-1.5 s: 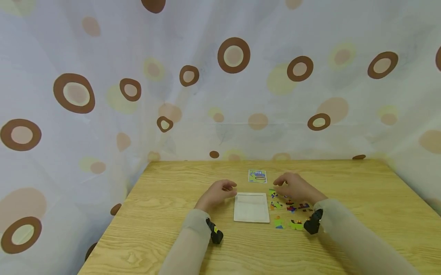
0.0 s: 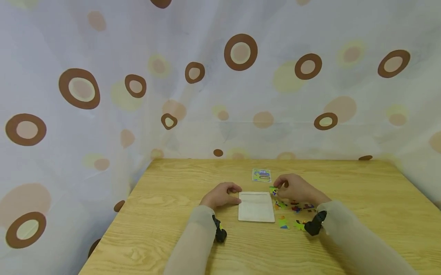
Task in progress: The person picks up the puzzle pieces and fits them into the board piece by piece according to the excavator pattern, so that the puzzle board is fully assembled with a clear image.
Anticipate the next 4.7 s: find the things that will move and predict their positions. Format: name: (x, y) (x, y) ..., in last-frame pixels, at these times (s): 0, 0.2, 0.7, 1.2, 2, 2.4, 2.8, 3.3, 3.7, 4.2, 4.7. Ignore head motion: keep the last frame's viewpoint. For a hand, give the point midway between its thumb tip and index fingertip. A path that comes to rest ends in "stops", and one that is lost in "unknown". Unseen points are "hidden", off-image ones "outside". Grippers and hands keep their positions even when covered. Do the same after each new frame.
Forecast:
green corner puzzle piece with black circle: (274, 191) (268, 189) (257, 193) (248, 197) stops
right hand: (278, 188) (272, 186) (261, 190) (253, 193) (251, 195) (251, 194) (256, 189) (271, 185) (279, 184) (287, 184) (294, 188)

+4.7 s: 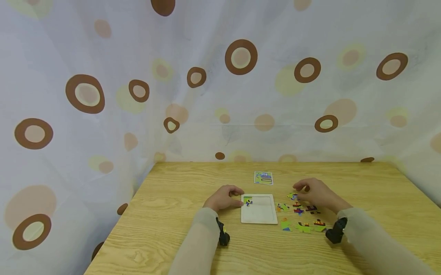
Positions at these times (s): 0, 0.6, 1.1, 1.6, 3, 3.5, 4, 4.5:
puzzle piece with blue cab window: (293, 196) (293, 196) (291, 194) (283, 194) (258, 198) (256, 199) stops
right hand: (295, 190) (297, 193) (293, 192) (286, 191) (261, 196) stops

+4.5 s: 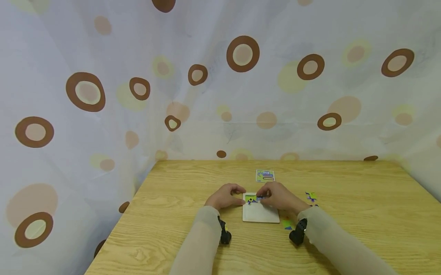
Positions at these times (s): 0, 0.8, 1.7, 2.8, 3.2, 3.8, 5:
green corner puzzle piece with blue stripe: (311, 196) (311, 196) hidden (312, 196) (311, 197) (309, 195) (282, 190)
right hand: (262, 196) (274, 189) (298, 184) (313, 192) (313, 193) (311, 191) (284, 187)

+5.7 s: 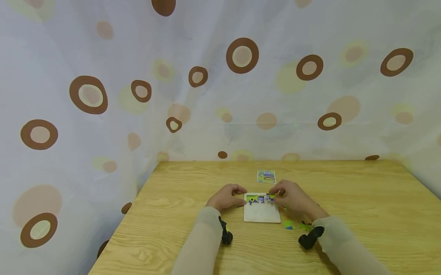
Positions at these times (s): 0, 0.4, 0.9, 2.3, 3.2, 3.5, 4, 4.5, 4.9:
right hand: (274, 193) (272, 196) (272, 197) (285, 186) (287, 202) (287, 202) (285, 199) (280, 199) (280, 200)

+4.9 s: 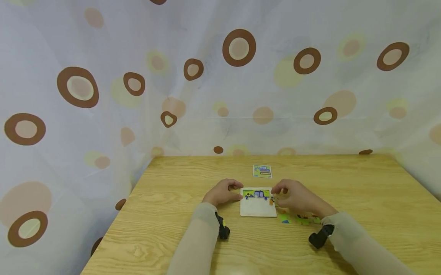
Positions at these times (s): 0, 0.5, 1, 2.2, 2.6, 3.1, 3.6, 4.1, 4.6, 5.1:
green and orange puzzle piece: (275, 201) (275, 201) (272, 199) (250, 195) (250, 198) (249, 201) stops
right hand: (276, 195) (276, 199) (274, 196) (252, 192) (253, 195) (251, 197) stops

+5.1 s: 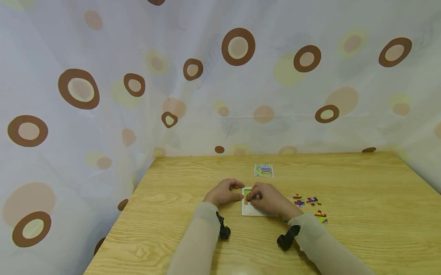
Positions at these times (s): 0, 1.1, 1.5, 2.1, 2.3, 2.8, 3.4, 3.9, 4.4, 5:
red and blue puzzle piece: (299, 200) (299, 200) (299, 200) (299, 200) (299, 200) (299, 200) (299, 201) (298, 200) (290, 192) (272, 194)
right hand: (252, 199) (256, 199) (257, 192) (276, 189) (283, 190) (297, 194) (299, 198) (300, 196) (291, 189) (273, 191)

